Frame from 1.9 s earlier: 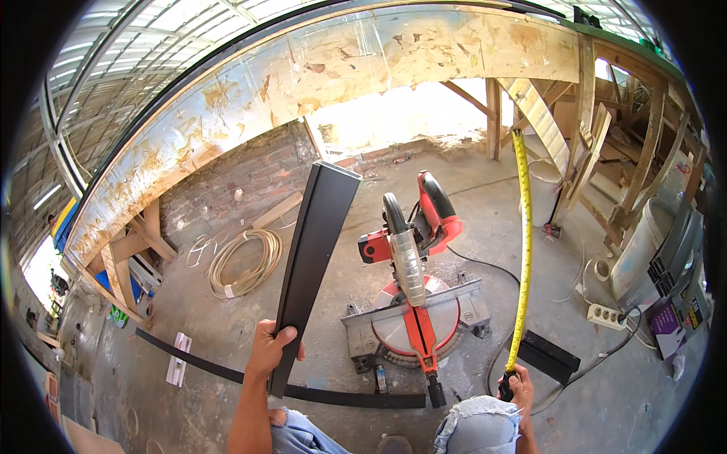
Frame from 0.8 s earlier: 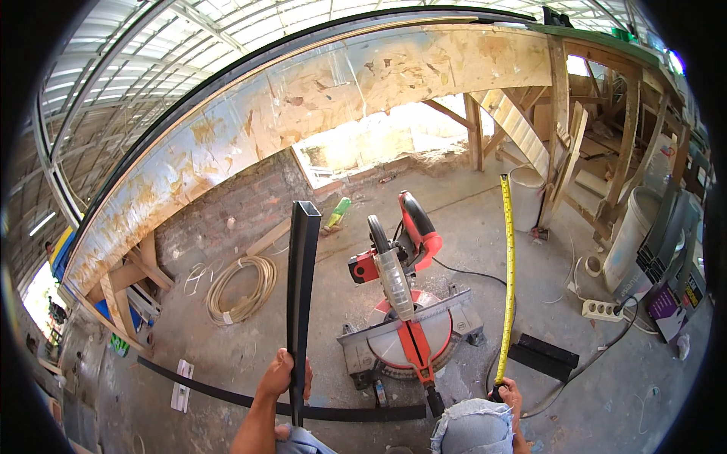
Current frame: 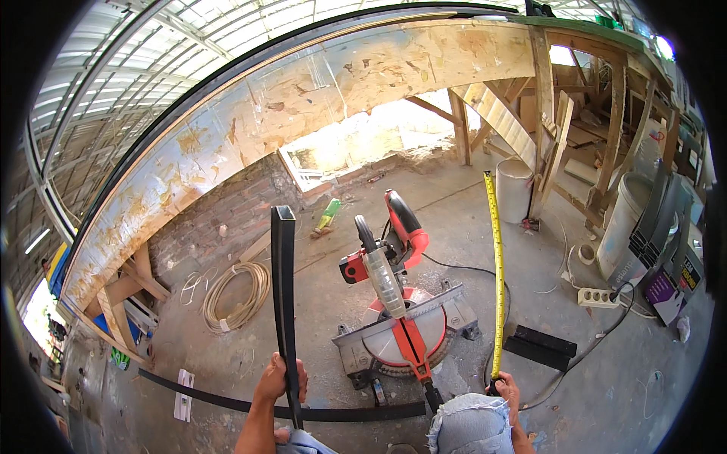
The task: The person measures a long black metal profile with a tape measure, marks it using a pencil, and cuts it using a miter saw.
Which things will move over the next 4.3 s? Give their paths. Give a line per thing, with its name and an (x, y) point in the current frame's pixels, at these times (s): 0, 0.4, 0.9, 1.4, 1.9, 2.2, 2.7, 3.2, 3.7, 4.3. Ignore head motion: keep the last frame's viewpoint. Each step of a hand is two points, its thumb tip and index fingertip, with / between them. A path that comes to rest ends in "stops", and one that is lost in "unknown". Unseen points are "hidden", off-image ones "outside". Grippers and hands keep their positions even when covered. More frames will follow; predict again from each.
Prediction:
black rectangular metal profile: (285, 309) (275, 310) (270, 310) (275, 309) (287, 309) (288, 309) (262, 371) (266, 373) (262, 368) (268, 370)
black and yellow tape measure: (494, 388) (495, 388) (496, 388) (496, 388) (496, 389) (497, 390) (494, 385) (493, 392) (492, 396) (471, 393)
left hand: (272, 349)/(296, 384) (270, 349)/(293, 384) (271, 350)/(291, 386) (266, 350)/(294, 382) (275, 355)/(298, 378) (276, 352)/(300, 374) (194, 342)/(215, 340) (186, 356)/(201, 358) (182, 357)/(198, 361) (196, 346)/(215, 335)
right hand: (499, 381)/(494, 376) (499, 382)/(495, 376) (500, 382)/(496, 376) (500, 382)/(495, 376) (500, 382)/(495, 376) (502, 382)/(497, 376) (496, 378)/(488, 371) (494, 385)/(487, 378) (494, 391)/(487, 384) (466, 395)/(459, 389)

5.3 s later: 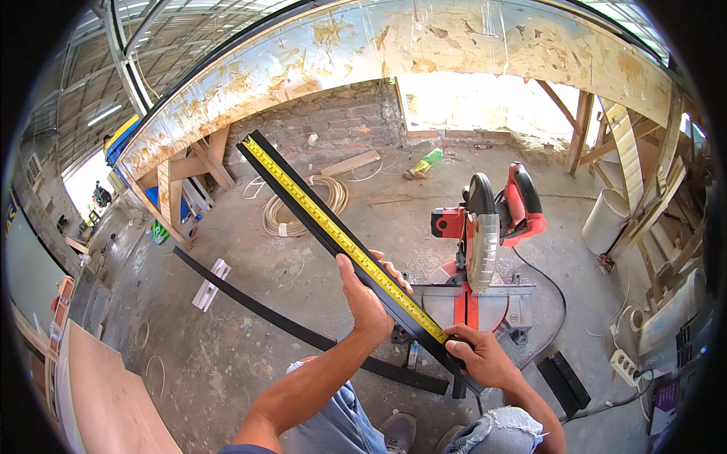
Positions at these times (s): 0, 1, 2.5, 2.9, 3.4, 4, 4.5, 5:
black rectangular metal profile: (346, 255) (319, 306) (318, 300) (319, 301) (318, 300) (324, 302) (330, 294) (368, 303)
black and yellow tape measure: (459, 346) (535, 361) (523, 363) (524, 363) (522, 364) (518, 363) (521, 386) (530, 411)
left hand: (334, 258)/(377, 257) (240, 249)/(261, 249) (235, 239)/(266, 238) (235, 237)/(264, 238) (236, 239)/(265, 239) (240, 240)/(273, 238) (280, 249)/(304, 250) (320, 284)/(334, 284)
right hand: (450, 344)/(445, 336) (526, 367)/(524, 355) (513, 369)/(507, 353) (512, 373)/(510, 350) (510, 374)/(509, 351) (504, 373)/(504, 348) (512, 391)/(522, 373) (489, 379)/(497, 362)

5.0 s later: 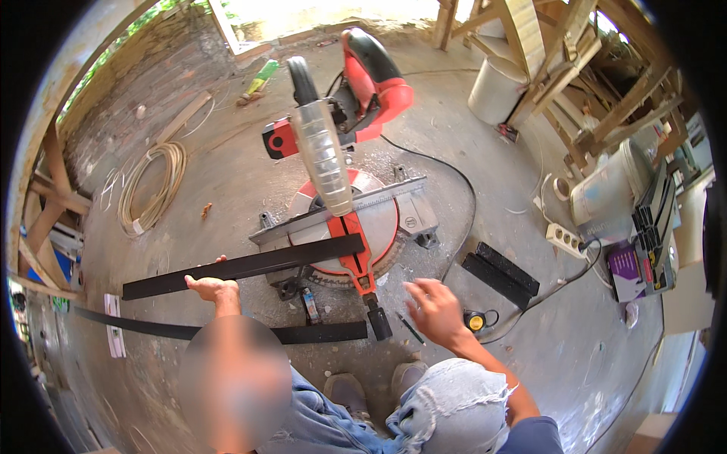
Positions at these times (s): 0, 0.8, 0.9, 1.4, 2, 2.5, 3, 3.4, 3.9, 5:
black rectangular metal profile: (241, 268) (246, 258) (253, 256) (246, 259) (247, 256) (244, 261) stops
red and black miter saw: (327, 142) (327, 142) (327, 142) (327, 142) (346, 147) (356, 188) (364, 191) stops
left hand: (182, 277)/(199, 266) (191, 267)/(195, 276) (196, 261)/(189, 273) (314, 249)/(311, 234) (327, 242)/(319, 232) stops
right hand: (410, 305)/(410, 284) (304, 257)/(308, 248) (307, 256)/(312, 247) (326, 253)/(326, 240) (373, 72)/(375, 44) (428, 201)/(459, 153) (434, 210)/(463, 165) (433, 210)/(464, 164) (436, 211)/(464, 165) (425, 211)/(465, 168)

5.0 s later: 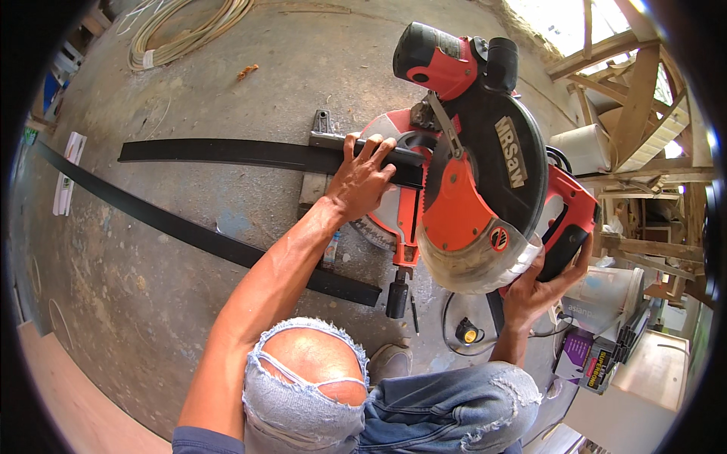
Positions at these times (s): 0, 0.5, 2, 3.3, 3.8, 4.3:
black rectangular metal profile: (270, 154) (269, 154) (270, 154) (271, 152) (269, 155) (252, 153)
red and black miter saw: (480, 174) (479, 174) (469, 165) (442, 139) (443, 138) (446, 150)
left hand: (389, 188)/(387, 173) (388, 187)/(387, 171) (383, 188)/(383, 171) (358, 174)/(368, 157) (359, 173)/(367, 160) (365, 180)/(367, 167)
right hand: (543, 245)/(589, 236) (543, 249)/(587, 236) (602, 193)/(552, 199) (586, 144)/(544, 174) (587, 150)/(545, 179) (594, 160)/(547, 183)

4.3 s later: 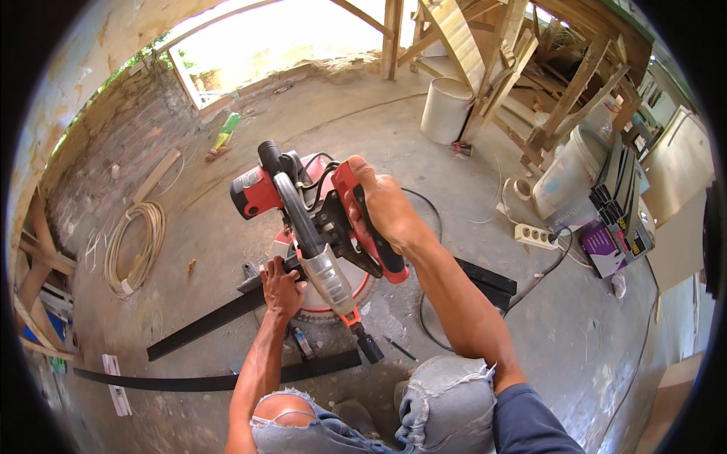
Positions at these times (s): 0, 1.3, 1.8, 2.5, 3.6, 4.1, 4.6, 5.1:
right hand: (357, 155)/(353, 203) (347, 171)/(345, 215) (351, 178)/(350, 218) (376, 170)/(366, 217) (379, 167)/(369, 216) (380, 167)/(369, 212) (380, 169)/(370, 212) (376, 182)/(367, 224)

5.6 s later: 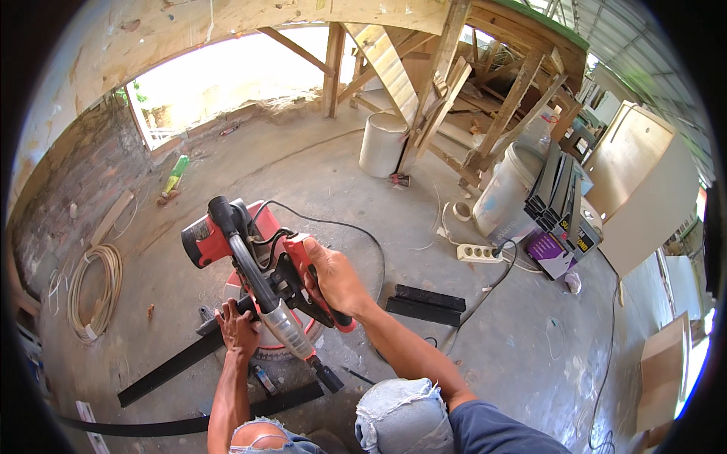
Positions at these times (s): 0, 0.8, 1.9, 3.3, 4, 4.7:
black rectangular metal profile: (189, 356) (190, 355) (182, 360) (196, 353) (194, 344) (114, 378)
red and black miter saw: (261, 278) (262, 282) (254, 278) (238, 233) (232, 234) (232, 234)
left hand: (258, 326)/(252, 317) (252, 324)/(250, 315) (251, 325)/(249, 314) (249, 329)/(242, 315) (152, 356)/(161, 360) (45, 351)/(46, 333)
right hand: (311, 238)/(305, 272) (317, 255)/(309, 282) (296, 217)/(293, 257) (253, 158)/(260, 175) (416, 345)/(410, 330) (401, 359)/(406, 335)

